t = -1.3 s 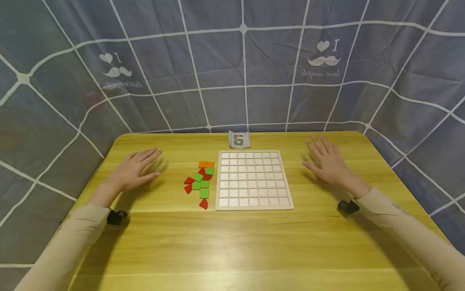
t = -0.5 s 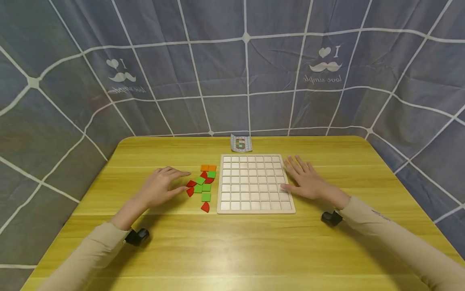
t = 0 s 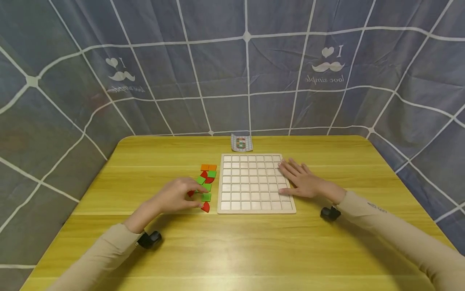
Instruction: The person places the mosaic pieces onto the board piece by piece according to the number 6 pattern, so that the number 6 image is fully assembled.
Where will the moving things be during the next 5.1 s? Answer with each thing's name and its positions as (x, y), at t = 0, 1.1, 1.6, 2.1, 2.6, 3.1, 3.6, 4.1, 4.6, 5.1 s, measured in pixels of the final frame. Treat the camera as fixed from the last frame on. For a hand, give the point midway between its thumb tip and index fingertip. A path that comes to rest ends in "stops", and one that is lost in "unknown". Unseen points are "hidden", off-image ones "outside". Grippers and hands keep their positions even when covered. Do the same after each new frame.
red quarter-circle mosaic piece: (206, 208) (207, 208) (207, 209) (206, 208) (208, 203) (220, 192) (232, 180) (241, 171) (249, 167) (259, 165)
left hand: (203, 200) (205, 209) (206, 211) (204, 210) (207, 205) (218, 193) (231, 182) (240, 172) (249, 169) (258, 166)

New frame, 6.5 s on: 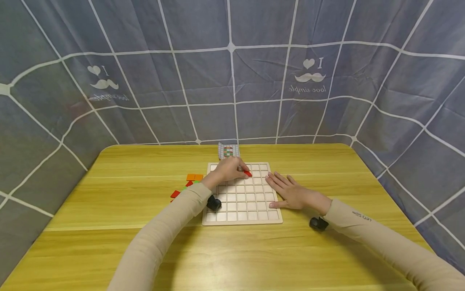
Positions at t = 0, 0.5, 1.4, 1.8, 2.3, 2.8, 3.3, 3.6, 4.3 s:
left hand: (247, 175) (246, 176) (230, 173) (214, 171) (194, 171) (189, 176) (189, 176) stops

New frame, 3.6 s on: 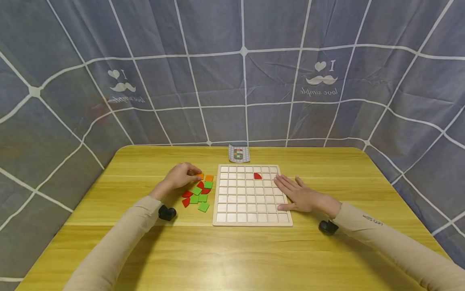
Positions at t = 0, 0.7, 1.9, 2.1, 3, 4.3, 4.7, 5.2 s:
orange square mosaic piece: (201, 176) (200, 176) (202, 174) (202, 173) (220, 170) (250, 174) stops
left hand: (198, 175) (197, 176) (198, 175) (199, 174) (219, 172) (248, 174) stops

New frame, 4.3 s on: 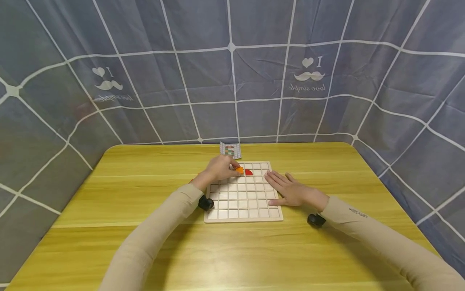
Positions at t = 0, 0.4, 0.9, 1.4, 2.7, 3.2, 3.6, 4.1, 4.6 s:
left hand: (239, 172) (239, 172) (239, 173) (233, 170) (184, 178) (175, 189) stops

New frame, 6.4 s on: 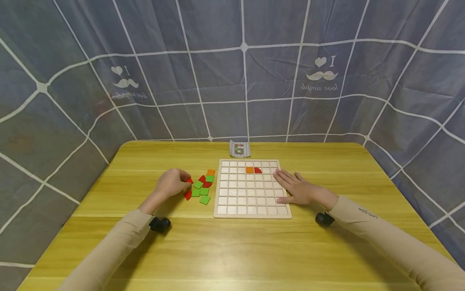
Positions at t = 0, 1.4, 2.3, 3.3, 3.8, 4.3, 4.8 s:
red quarter-circle mosaic piece: (190, 180) (227, 168) (242, 169) stops
left hand: (188, 180) (226, 169) (240, 168) stops

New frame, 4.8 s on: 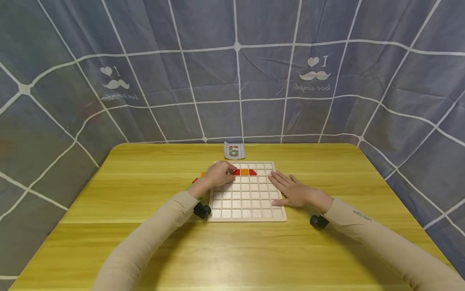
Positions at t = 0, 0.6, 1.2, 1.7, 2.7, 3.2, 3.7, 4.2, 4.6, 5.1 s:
green square mosaic piece: hidden hidden (191, 188) (191, 186) (187, 185) (187, 185) (188, 185) (188, 186) (187, 184) (194, 178)
left hand: (234, 174) (212, 170) (191, 179) (188, 186) (185, 185) (184, 186) (184, 186) (184, 186) (183, 185) (191, 179)

